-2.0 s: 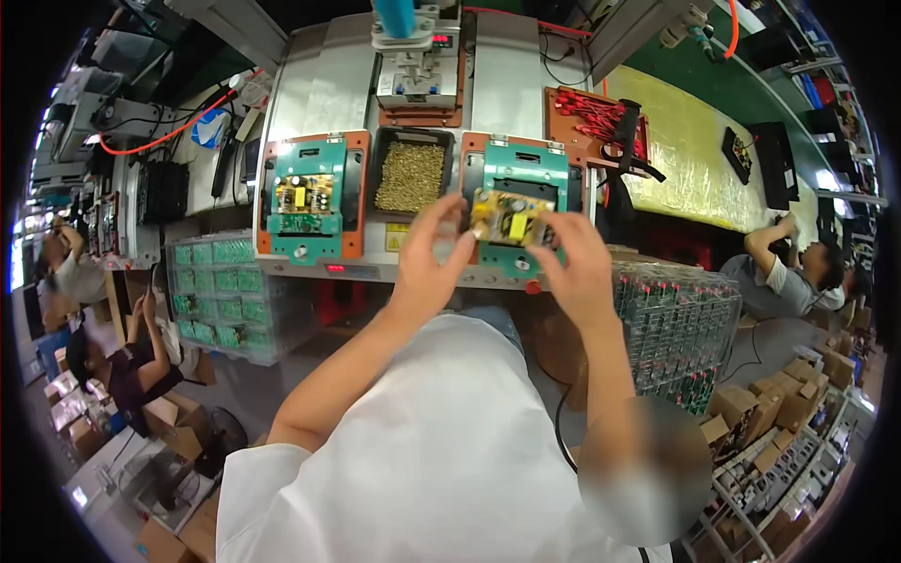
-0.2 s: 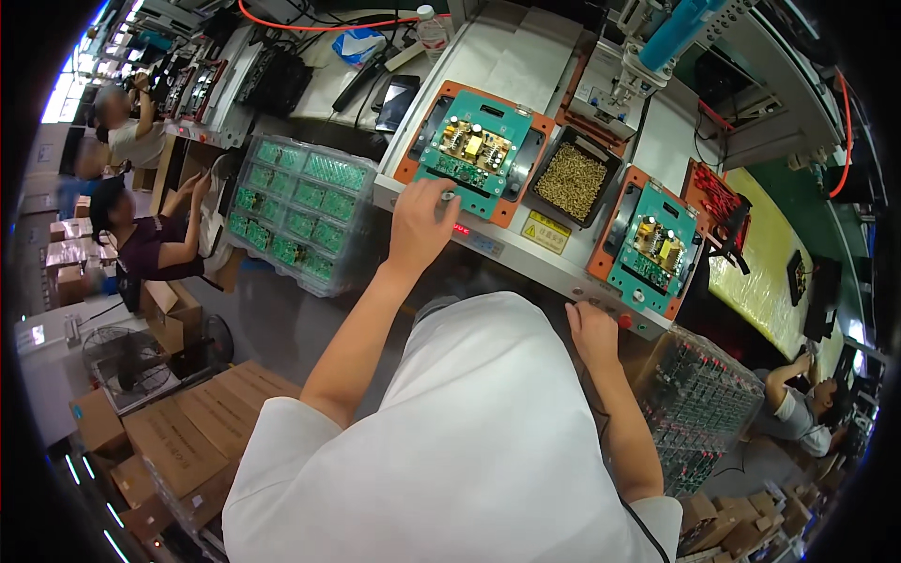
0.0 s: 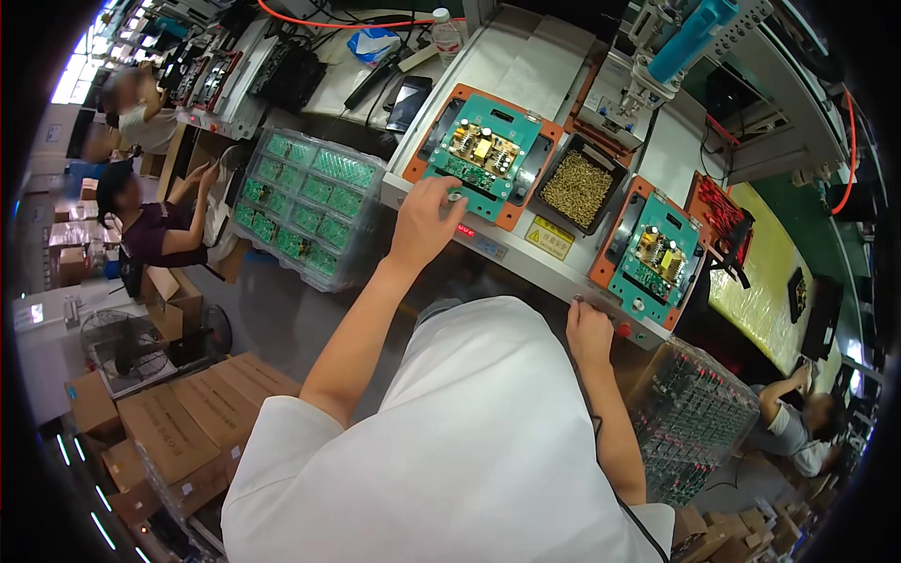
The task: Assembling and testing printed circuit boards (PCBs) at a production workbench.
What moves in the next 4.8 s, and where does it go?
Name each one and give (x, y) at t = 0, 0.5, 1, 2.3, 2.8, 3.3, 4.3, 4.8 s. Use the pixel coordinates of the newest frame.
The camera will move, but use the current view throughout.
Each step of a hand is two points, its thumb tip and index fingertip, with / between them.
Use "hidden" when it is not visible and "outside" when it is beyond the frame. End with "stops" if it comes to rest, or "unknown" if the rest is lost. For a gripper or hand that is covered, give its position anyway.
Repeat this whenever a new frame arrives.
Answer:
black housing with circuit boards: (483, 149) (483, 149) (483, 149) (433, 232) (418, 222) (469, 257) (585, 259) (591, 273)
teal fixture lid: (481, 155) (478, 155) (478, 149) (524, 79) stops
red connector wire: hidden hidden hidden hidden hidden (693, 173) (596, 272) (593, 271)
left hand: (461, 200)/(455, 185) (459, 194)/(454, 179) (449, 202)/(455, 186) (384, 236)/(389, 197) (361, 208)/(385, 195) (409, 243)/(421, 216) (532, 278)/(542, 241) (541, 297)/(541, 256)
right hand: (573, 301)/(578, 317) (572, 297)/(563, 314) (580, 323)/(575, 323) (525, 218)/(527, 205) (627, 168)/(631, 165) (676, 177)/(677, 174) (599, 281)/(604, 277) (595, 282)/(602, 276)

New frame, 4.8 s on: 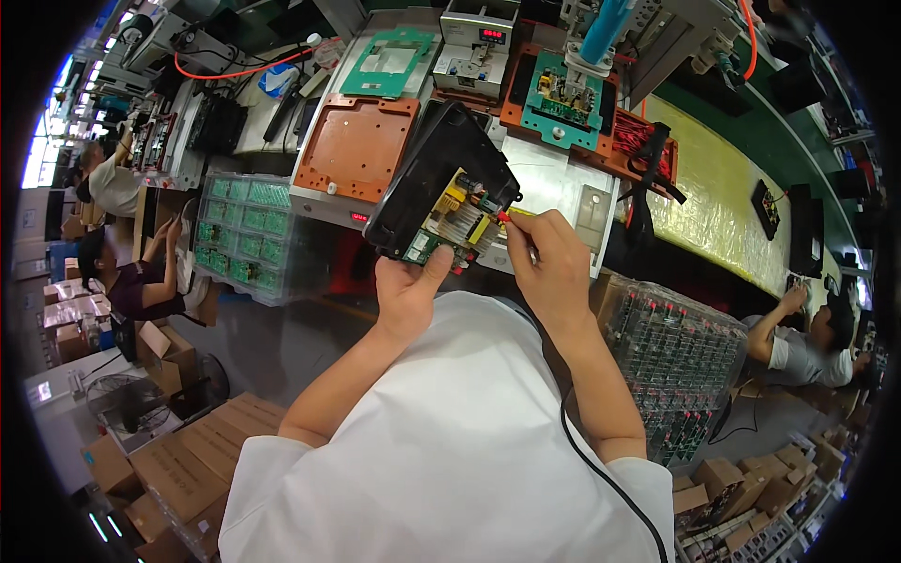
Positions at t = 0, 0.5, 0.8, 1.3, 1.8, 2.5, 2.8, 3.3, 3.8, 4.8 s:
black housing with circuit boards: (448, 197) (459, 200) (485, 201) (630, 249) (741, 172) stops
black plastic housing: hidden hidden hidden hidden hidden (239, 151) (253, 126) (385, 149) (382, 144) (485, 121)
small green circuit board: hidden hidden hidden hidden hidden hidden hidden hidden (709, 398) (484, 144)
left hand: (448, 250)/(444, 212) (448, 249)/(441, 212) (463, 248)/(460, 211) (523, 263)/(531, 253) (450, 170)/(459, 163) (224, 151)/(212, 147) (241, 148)/(235, 136) (359, 173)/(375, 154) (362, 171)/(378, 149) (468, 163)/(473, 151)
right hand: (513, 229)/(517, 220) (514, 226)/(519, 220) (521, 229)/(524, 222) (657, 280)/(654, 268) (708, 234)/(703, 227) (716, 357)/(714, 351) (739, 309)/(736, 303) (724, 364)/(724, 359) (696, 400)/(702, 395) (511, 171)/(513, 158)

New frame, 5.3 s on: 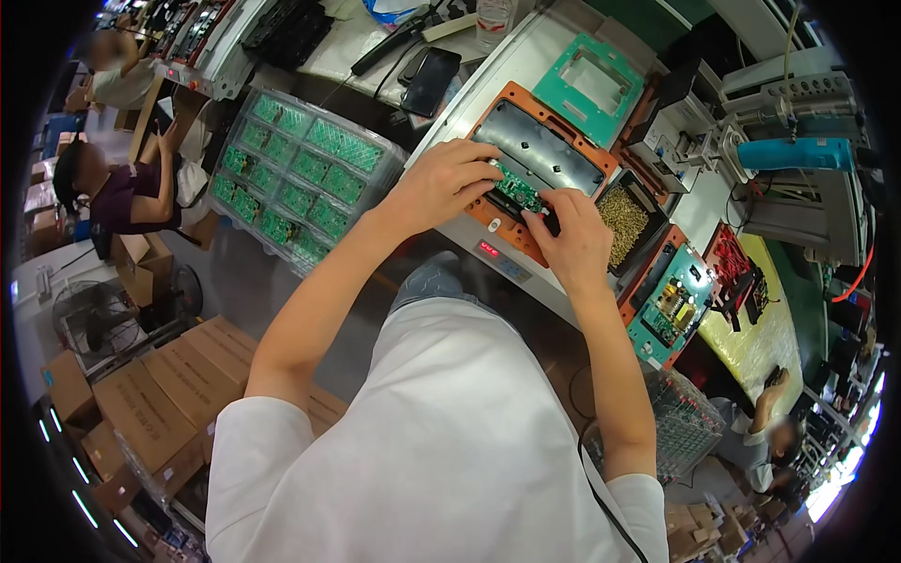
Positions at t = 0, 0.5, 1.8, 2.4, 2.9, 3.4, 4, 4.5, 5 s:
teal fixture lid: (590, 89) (590, 89) (535, 151) (551, 163) (517, 158) (614, 160) stops
small green circuit board: (518, 189) (508, 193) (604, 174) stops
yellow power circuit board: hidden hidden hidden (312, 199) (409, 182) (547, 187) (538, 165) (617, 149) (617, 149)
left hand: (487, 191)/(497, 178) (482, 183)/(494, 169) (506, 171)/(483, 170) (334, 202)/(322, 187) (416, 162)/(438, 154) (509, 172)/(510, 148) (494, 171)/(491, 155) (390, 190)/(385, 155) (332, 181)/(329, 150)
right hand: (534, 213)/(548, 196) (532, 211)/(546, 197) (526, 194)/(528, 184) (565, 195)/(562, 178) (512, 214)/(520, 162) (539, 194)/(560, 171) (529, 197)/(545, 173) (534, 203)/(550, 171) (604, 306)/(606, 296)

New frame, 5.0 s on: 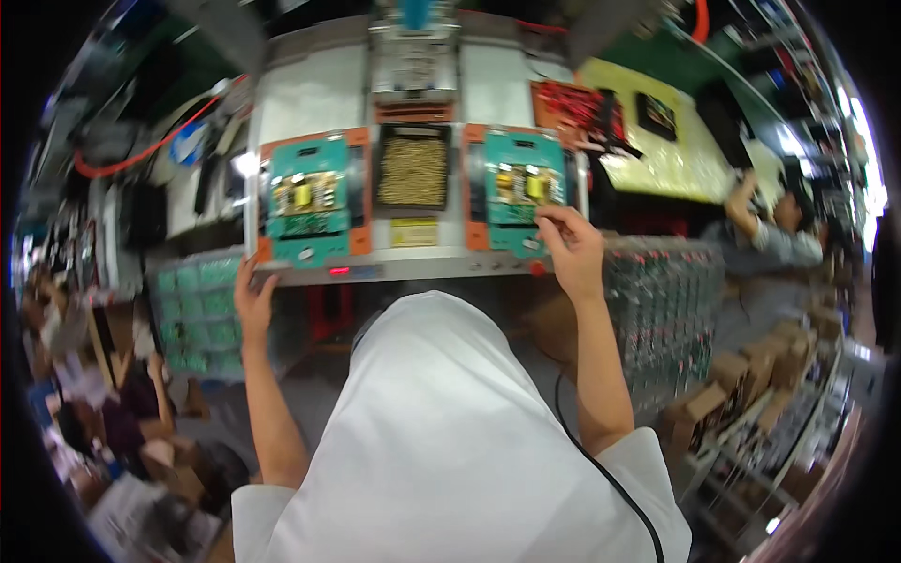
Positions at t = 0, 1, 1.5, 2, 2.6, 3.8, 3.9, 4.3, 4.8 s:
yellow power circuit board: (527, 186) (527, 186) (526, 181) (443, 239) (401, 266) (441, 227) (441, 226) (446, 235) (437, 240)
black plastic housing: hidden (513, 179) (509, 172) (419, 224) (394, 253) (426, 211) (426, 211) (424, 209) (417, 216)
teal fixture lid: (524, 193) (552, 137) (514, 73) stops
red connector wire: hidden hidden hidden hidden (570, 91) (514, 233) (509, 240) (501, 233) (483, 230)
left hand: (272, 279)/(254, 256) (271, 268)/(257, 247) (333, 277)/(334, 266) (424, 275)/(419, 224) (377, 282)/(369, 251) (425, 250)/(414, 215) (423, 252)/(411, 218) (429, 259)/(409, 225) (424, 268)/(403, 230)
right hand: (545, 224)/(541, 213) (564, 134)/(586, 104) (515, 140)/(513, 128) (475, 182)/(470, 165) (562, 88)/(563, 84) (524, 237)/(512, 224) (516, 245)/(509, 230) (506, 237)/(504, 223) (491, 235)/(487, 239)

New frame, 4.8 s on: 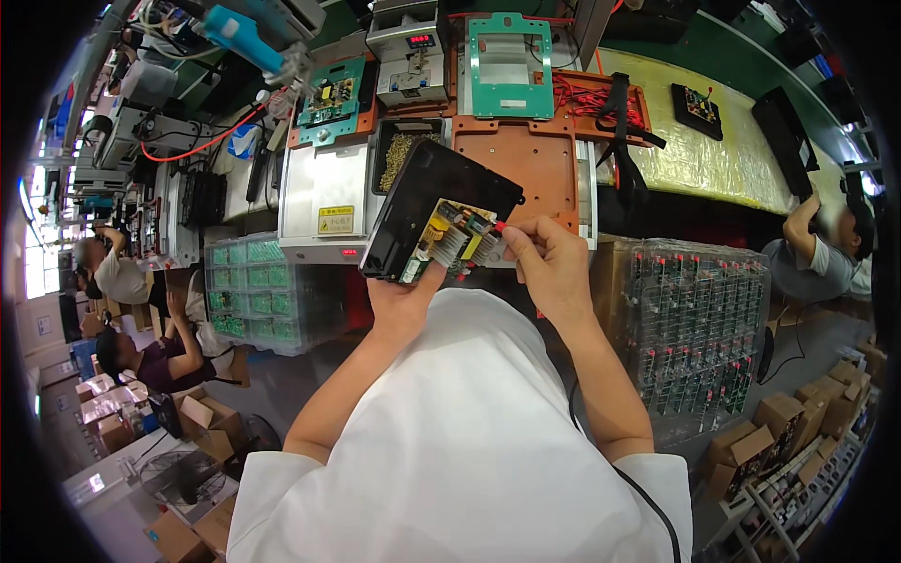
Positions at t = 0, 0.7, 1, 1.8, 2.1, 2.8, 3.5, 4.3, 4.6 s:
yellow power circuit board: (458, 236) (466, 236) (595, 217) (705, 148) (693, 163) stops
black plastic housing: (442, 214) (462, 215) (597, 224) (707, 150) (693, 164) stops
black plastic housing: hidden hidden hidden hidden (200, 200) (208, 205) (412, 186) (490, 185) (493, 175)
small green circuit board: hidden hidden hidden hidden hidden hidden hidden (697, 410) (627, 296)
red connector wire: (503, 228) (523, 276) (641, 215) hidden hidden hidden hidden hidden hidden
left hand: (440, 261)/(422, 224) (443, 248)/(434, 214) (495, 242)/(508, 240) (333, 192)/(340, 184) (222, 214)/(215, 210) (202, 219)/(197, 217) (419, 245)/(428, 230) (444, 214)/(458, 200) (546, 293)/(563, 267)
right hand: (509, 233)/(508, 238) (554, 225)/(557, 207) (632, 250)/(627, 239) (726, 163)/(719, 156) (740, 225)/(737, 217) (748, 289)/(748, 280) (711, 273)/(711, 263) (686, 424)/(696, 412) (651, 302)/(663, 275)

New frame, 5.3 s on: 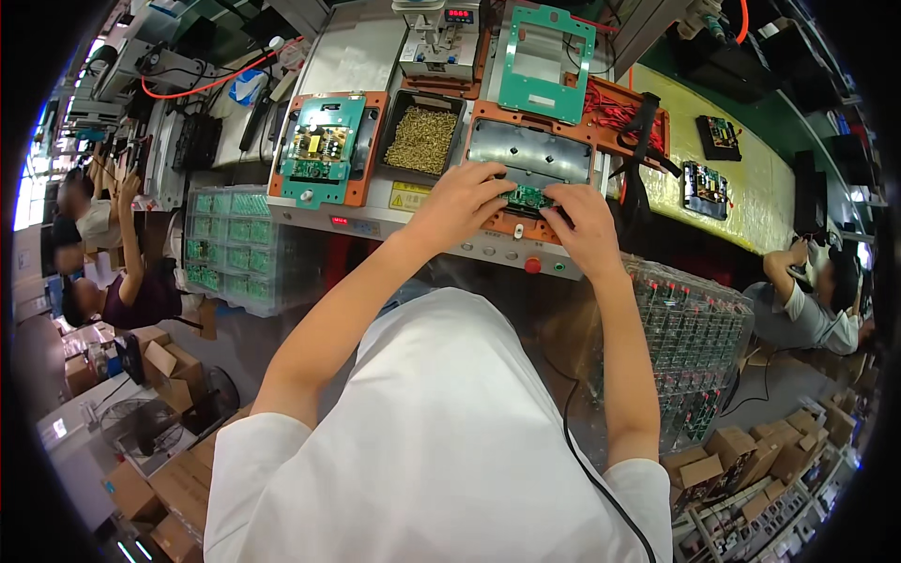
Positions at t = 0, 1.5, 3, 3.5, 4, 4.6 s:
teal fixture lid: (545, 63) (557, 161) (639, 188) stops
small green circuit board: (527, 197) (584, 195) stops
yellow power circuit board: hidden hidden (568, 215) (571, 177) (597, 172) (649, 169)
left hand: (500, 209)/(510, 185) (448, 224)/(451, 215) (544, 214)/(554, 198) (565, 189)/(566, 168) (581, 187)/(583, 164) outside
right hand: (550, 214)/(552, 193) (583, 211)/(580, 201) (601, 251)/(615, 211) (595, 194)/(602, 173) (602, 235)/(602, 241) (586, 239)/(595, 260)

